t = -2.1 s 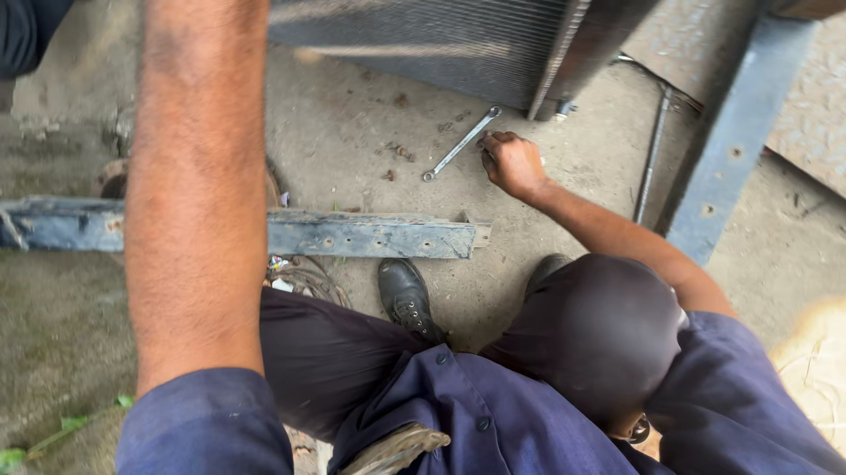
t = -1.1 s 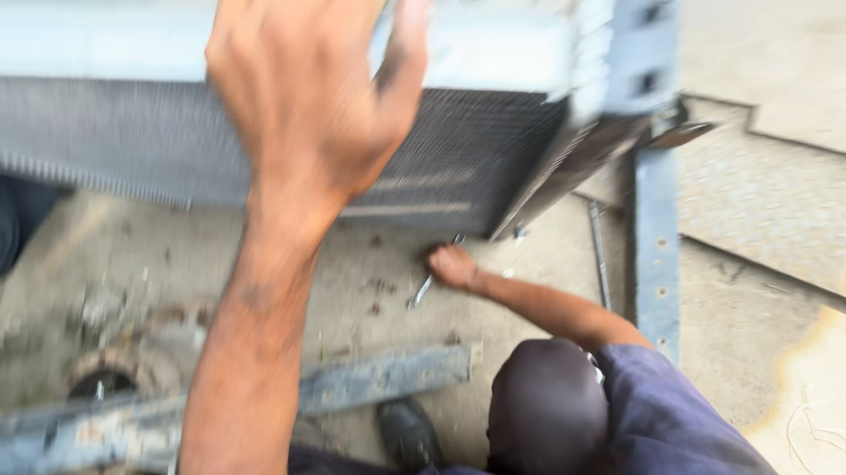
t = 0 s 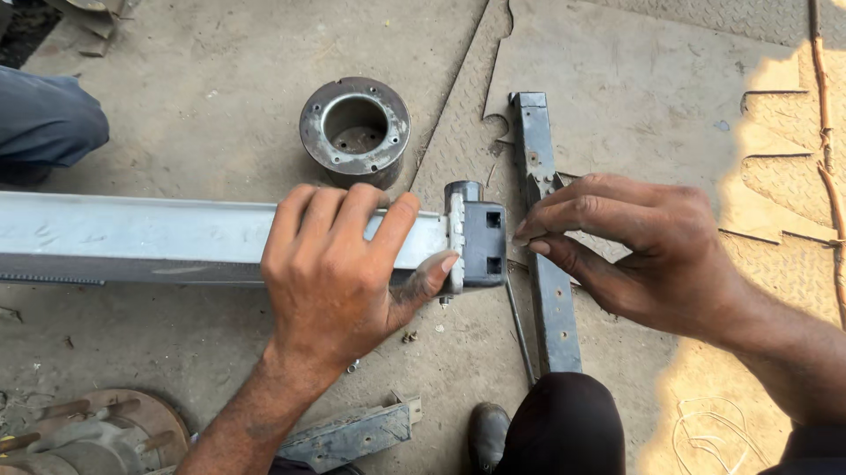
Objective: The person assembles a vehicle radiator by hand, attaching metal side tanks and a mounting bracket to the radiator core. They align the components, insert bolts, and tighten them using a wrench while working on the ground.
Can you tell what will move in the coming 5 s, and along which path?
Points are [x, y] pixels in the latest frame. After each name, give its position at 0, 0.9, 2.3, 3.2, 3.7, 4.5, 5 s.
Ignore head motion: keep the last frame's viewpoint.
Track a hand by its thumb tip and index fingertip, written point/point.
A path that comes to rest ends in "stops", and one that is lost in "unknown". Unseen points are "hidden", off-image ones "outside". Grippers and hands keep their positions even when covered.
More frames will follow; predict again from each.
aluminium radiator with black end tank: [238, 240] [251, 233] [231, 298] [211, 293] [181, 310] [244, 298] [255, 289]
small square metal nut: [521, 241] [494, 275] hidden hidden hidden [499, 270] hidden
left hand: [459, 259]/[404, 205] [458, 270]/[403, 216] [460, 252]/[412, 205] [462, 254]/[412, 202] [468, 252]/[441, 198] [494, 284]/[498, 253] [482, 279]/[514, 257]
right hand: [537, 252]/[531, 237] [525, 278]/[501, 266] [539, 255]/[481, 265] [541, 252]/[485, 258] [539, 254]/[495, 264] [453, 304]/[476, 192] [459, 305]/[479, 198]

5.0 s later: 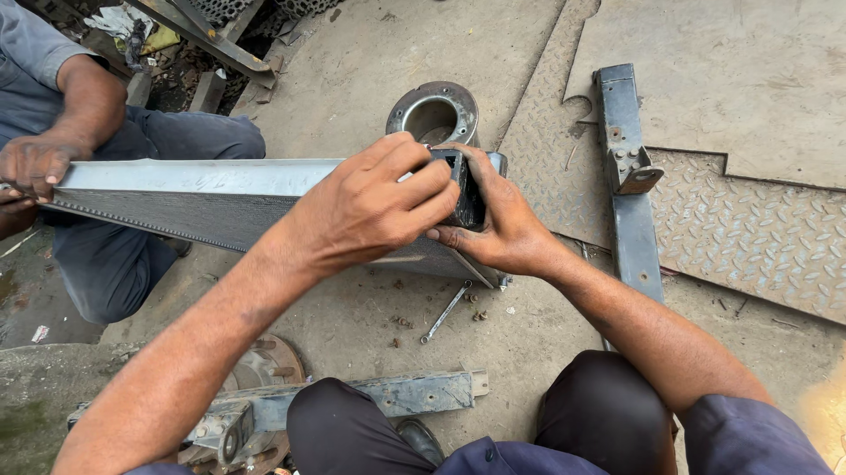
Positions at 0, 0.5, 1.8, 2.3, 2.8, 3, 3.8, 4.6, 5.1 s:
aluminium radiator with black end tank: [271, 205] [272, 206] [277, 201] [290, 203] [291, 202] [291, 202] [291, 201] [280, 198] [280, 195]
left hand: [429, 205]/[446, 183] [432, 201]/[447, 184] [437, 188]/[442, 181] [435, 200]/[443, 182] [441, 203]/[443, 190] [442, 202]/[443, 192] [442, 202]/[442, 194] [434, 202]/[434, 180] [430, 195]/[429, 191]

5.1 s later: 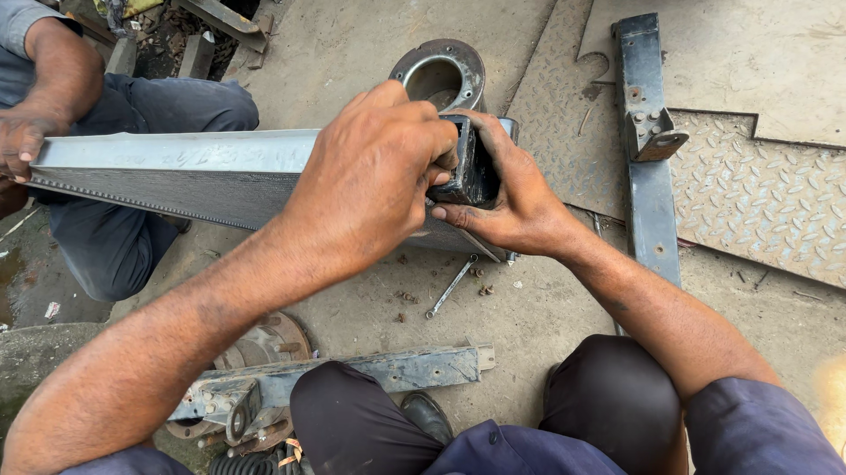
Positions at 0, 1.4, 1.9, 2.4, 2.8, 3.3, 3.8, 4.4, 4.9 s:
aluminium radiator with black end tank: [264, 174] [286, 184] [303, 170] [366, 211] [397, 232] [400, 223] [275, 168] [266, 171] [275, 174]
small square metal nut: [402, 259] [402, 259] [402, 259] [401, 267] [400, 272] [435, 258] [466, 285] [452, 118] [451, 119]
left hand: [432, 172]/[431, 167] [438, 206]/[443, 177] [439, 198]/[435, 161] [411, 250]/[426, 240] [398, 280]/[403, 267] [438, 275]/[439, 264] [450, 284]/[462, 275] [455, 124]/[459, 97] [457, 124]/[460, 102]

